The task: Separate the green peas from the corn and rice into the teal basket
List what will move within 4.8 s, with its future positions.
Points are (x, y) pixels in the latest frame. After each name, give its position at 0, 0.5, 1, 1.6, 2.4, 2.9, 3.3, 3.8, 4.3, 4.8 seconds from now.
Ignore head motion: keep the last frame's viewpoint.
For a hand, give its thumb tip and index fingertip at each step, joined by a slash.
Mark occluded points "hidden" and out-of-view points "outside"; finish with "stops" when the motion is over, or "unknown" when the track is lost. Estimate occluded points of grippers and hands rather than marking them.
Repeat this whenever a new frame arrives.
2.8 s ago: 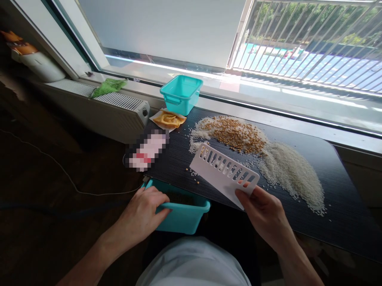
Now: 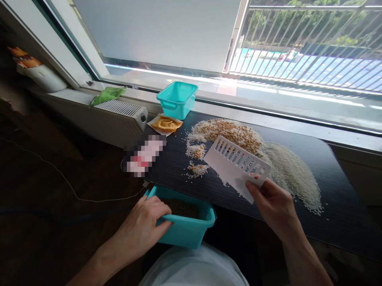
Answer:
white slotted plastic scraper: (236, 167) (232, 172) (227, 173) (222, 167) (189, 160) (181, 166) (164, 175) (215, 172) (208, 176) (228, 180)
teal basket with green peas: (181, 218) (184, 220) (185, 219) (184, 218) (172, 213) (165, 213) (157, 210) (174, 217) (177, 219) (180, 220)
left hand: (165, 217)/(169, 222) (169, 216)/(173, 222) (170, 214)/(174, 220) (169, 213)/(173, 219) (157, 210)/(161, 215) (150, 211)/(154, 214) (143, 209)/(147, 211) (159, 216)/(162, 219) (162, 216)/(166, 220) (165, 217)/(168, 221)
right hand: (245, 182)/(243, 175) (242, 183)/(238, 178) (239, 184)/(234, 178) (232, 178)/(228, 172) (203, 172)/(196, 171) (197, 175)/(192, 178) (181, 180)/(178, 188) (229, 187)/(222, 184) (225, 190)/(218, 190) (242, 197)/(233, 191)

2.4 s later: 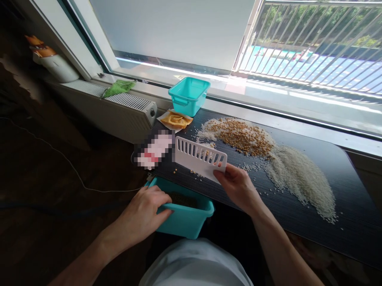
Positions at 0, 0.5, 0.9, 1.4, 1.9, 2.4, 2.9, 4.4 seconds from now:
white slotted plastic scraper: (200, 158) (191, 164) (175, 171) (226, 172) (219, 176) (240, 181) (235, 176) (234, 185)
teal basket with green peas: (181, 210) (174, 209) (166, 205) (183, 213) (186, 215) (188, 217) stops
left hand: (166, 205)/(169, 211) (159, 206)/(163, 209) (152, 203)/(156, 205) (168, 211)/(171, 214) (171, 212)/(174, 215) (173, 213)/(176, 217) stops
right hand: (214, 171)/(207, 170) (208, 173)/(202, 176) (192, 178)/(188, 185) (242, 188)/(233, 184) (236, 191)/(228, 190) (254, 199)/(245, 192) (249, 194)/(242, 187) (252, 205)/(242, 199)

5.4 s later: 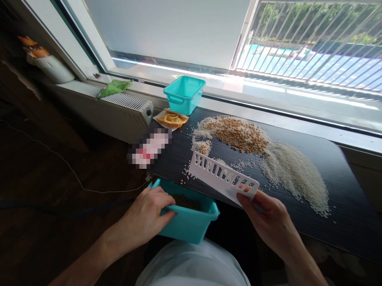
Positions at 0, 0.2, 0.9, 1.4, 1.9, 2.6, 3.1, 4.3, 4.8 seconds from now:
white slotted plastic scraper: (223, 177) (216, 181) (245, 166) (237, 168) (230, 174) (223, 181) (216, 186) (236, 174) (280, 179)
teal basket with green peas: (184, 213) (185, 213) (186, 214) (186, 214) (186, 214) (185, 214) (184, 212) (183, 214) (194, 220)
left hand: (171, 208)/(174, 213) (171, 208)/(174, 212) (172, 209)/(175, 213) (172, 208)/(175, 213) (173, 209)/(175, 213) (172, 208)/(175, 214) (170, 208)/(174, 215) (173, 211)/(175, 215) (186, 215)/(187, 218)
right hand: (238, 194)/(229, 190) (233, 197)/(225, 194) (258, 182)/(252, 175) (248, 183)/(243, 177) (244, 190)/(237, 184) (238, 198)/(230, 190) (233, 203)/(225, 198) (241, 192)/(237, 187) (284, 196)/(277, 193)

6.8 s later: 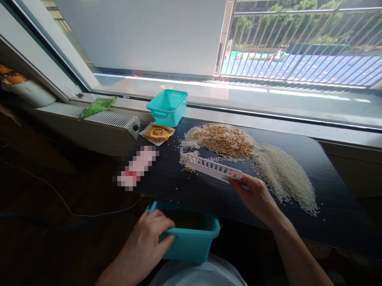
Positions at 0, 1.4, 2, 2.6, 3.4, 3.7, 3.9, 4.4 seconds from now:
white slotted plastic scraper: (213, 168) (205, 188) (173, 183) (190, 176) (220, 169) (218, 171) (218, 174) (219, 175)
teal basket with green peas: (184, 233) (174, 230) (155, 223) (152, 226) (179, 234) stops
left hand: (170, 230)/(174, 237) (158, 230)/(164, 231) (141, 227)/(147, 227) (137, 232)/(143, 234) (161, 233)/(168, 238) (163, 231)/(168, 237) stops
right hand: (230, 179)/(224, 179) (221, 199)/(214, 199) (187, 192)/(183, 197) (204, 189)/(199, 187) (233, 183)/(227, 179) (229, 184)/(225, 180) (229, 188)/(224, 184) (231, 189)/(226, 186)

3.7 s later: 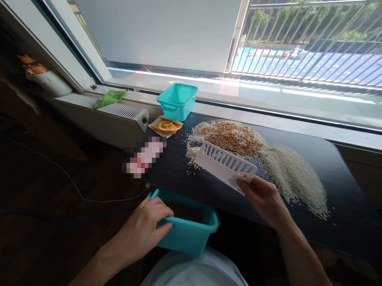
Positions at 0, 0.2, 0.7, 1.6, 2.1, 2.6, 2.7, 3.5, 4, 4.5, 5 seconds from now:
white slotted plastic scraper: (225, 166) (225, 169) (226, 170) (208, 193) (224, 156) (219, 159) (219, 158) (219, 164) (182, 166) (219, 163) (216, 162)
teal basket with green peas: (184, 223) (184, 223) (184, 223) (184, 222) (183, 222) (183, 223) (183, 223) (178, 219) (165, 213) (169, 215) (173, 216)
left hand: (168, 219)/(172, 225) (167, 220)/(171, 224) (167, 219)/(172, 223) (168, 220)/(172, 222) (167, 219)/(171, 225) (167, 219)/(171, 224) (167, 219)/(171, 224) (163, 215)/(167, 220) (150, 211)/(156, 213) (155, 215)/(159, 219) (158, 216)/(162, 219)
right hand: (236, 180)/(231, 176) (236, 183)/(230, 179) (237, 185)/(232, 182) (226, 203)/(217, 202) (233, 170)/(229, 166) (229, 173)/(224, 170) (229, 170)/(224, 168) (230, 176)/(225, 174) (195, 179)/(191, 183) (230, 178)/(224, 175) (227, 176)/(222, 174)

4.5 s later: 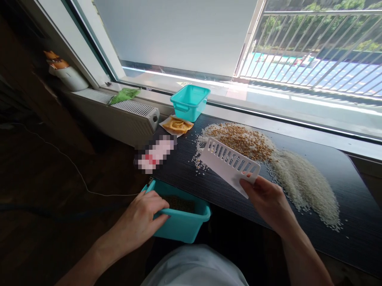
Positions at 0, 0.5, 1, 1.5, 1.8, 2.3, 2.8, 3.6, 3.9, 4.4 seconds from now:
white slotted plastic scraper: (230, 165) (226, 164) (230, 172) (224, 173) (215, 176) (220, 180) (206, 191) (230, 162) (203, 152) (240, 168)
teal basket with green peas: (178, 213) (181, 214) (181, 215) (181, 215) (180, 213) (179, 213) (180, 214) (183, 216) stops
left hand: (165, 211)/(168, 215) (167, 212)/(171, 216) (168, 212)/(171, 215) (168, 212)/(171, 214) (166, 212)/(170, 213) (167, 211)/(170, 214) (167, 211)/(171, 214) (170, 212)/(174, 215) (171, 212)/(174, 217) (175, 211)/(177, 214)
right hand: (242, 181)/(235, 178) (238, 179)/(232, 177) (243, 186)/(236, 183) (237, 188)/(230, 187) (230, 190)/(225, 195) (235, 196)/(229, 198) (224, 203)/(218, 209) (236, 180)/(230, 175) (213, 171)/(206, 160) (251, 193)/(243, 178)

